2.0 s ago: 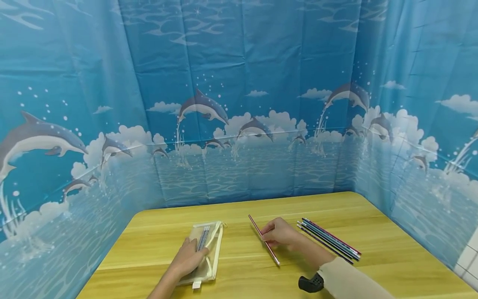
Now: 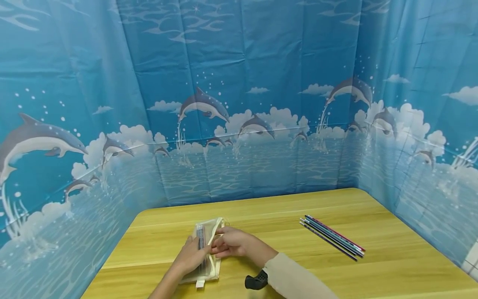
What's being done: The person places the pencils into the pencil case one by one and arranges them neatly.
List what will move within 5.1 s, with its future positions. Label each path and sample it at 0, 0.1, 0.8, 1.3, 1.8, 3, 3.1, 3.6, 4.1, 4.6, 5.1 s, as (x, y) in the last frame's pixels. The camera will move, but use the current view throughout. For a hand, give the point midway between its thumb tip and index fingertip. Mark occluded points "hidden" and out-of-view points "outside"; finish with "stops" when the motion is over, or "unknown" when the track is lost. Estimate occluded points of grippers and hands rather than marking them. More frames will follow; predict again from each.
right hand: (223, 238) (222, 239) (226, 238) (238, 234) (259, 229) (298, 219) (302, 218) (320, 217) (336, 223) stops

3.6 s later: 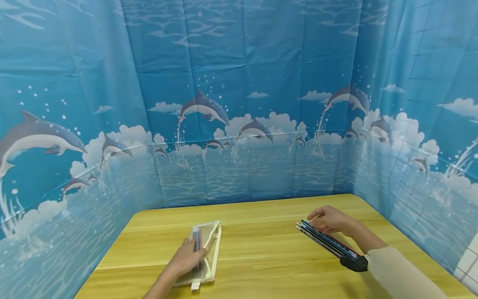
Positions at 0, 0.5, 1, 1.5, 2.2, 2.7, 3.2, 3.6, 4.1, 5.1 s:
red striped pencil: (332, 238) (332, 238) (333, 236) (332, 234) (309, 228) (295, 233) (280, 239) (264, 243) (242, 250) (212, 251)
right hand: (317, 221) (332, 228) (333, 231) (331, 230) (311, 226) (296, 227) (281, 234) (267, 238) (245, 246) (217, 244)

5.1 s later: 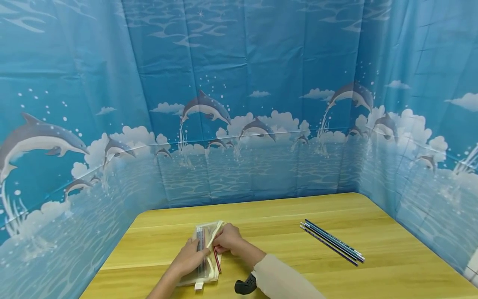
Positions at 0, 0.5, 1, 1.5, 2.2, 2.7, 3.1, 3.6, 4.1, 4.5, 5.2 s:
red striped pencil: (215, 252) (210, 250) (208, 252) (204, 251) hidden hidden hidden hidden hidden hidden hidden
right hand: (220, 244) (218, 244) (217, 244) (216, 244) (221, 241) (223, 241) (227, 239) (235, 238) (246, 236) (256, 232) (274, 230)

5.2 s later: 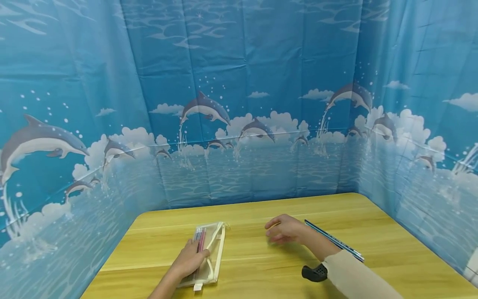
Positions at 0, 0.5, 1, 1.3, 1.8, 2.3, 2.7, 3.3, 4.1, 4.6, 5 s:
dark blue pencil: (333, 238) (333, 238) (333, 238) (333, 238) (333, 238) (333, 236) (335, 234) (334, 231) (322, 227) (314, 233) (306, 234)
right hand: (274, 231) (291, 227) (318, 223) (328, 223) (334, 230) (334, 232) (334, 231) (333, 227) (322, 225) (314, 229) (306, 230)

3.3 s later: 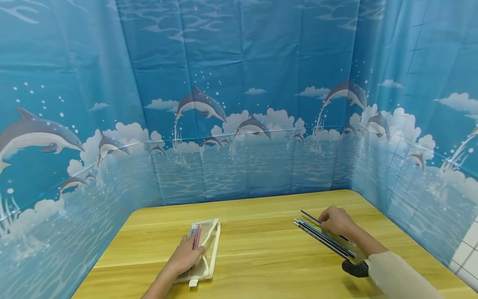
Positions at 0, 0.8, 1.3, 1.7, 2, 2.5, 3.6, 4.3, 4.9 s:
dark blue pencil: (328, 228) (317, 224) (309, 229) (301, 231) (294, 232) (283, 234) (264, 241) (252, 244) (240, 249)
right hand: (328, 223) (316, 222) (308, 225) (301, 227) (295, 227) (284, 230) (266, 236) (254, 239) (242, 243)

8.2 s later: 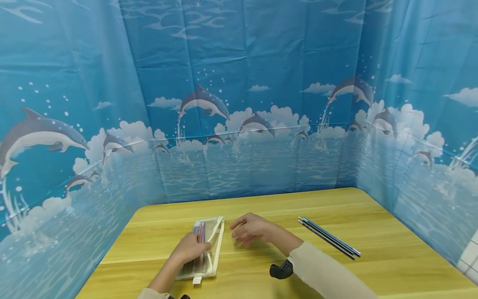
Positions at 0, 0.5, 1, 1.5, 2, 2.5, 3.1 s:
right hand: (239, 231) (257, 225) (275, 220) (296, 214) (315, 215) (334, 230) (335, 231)

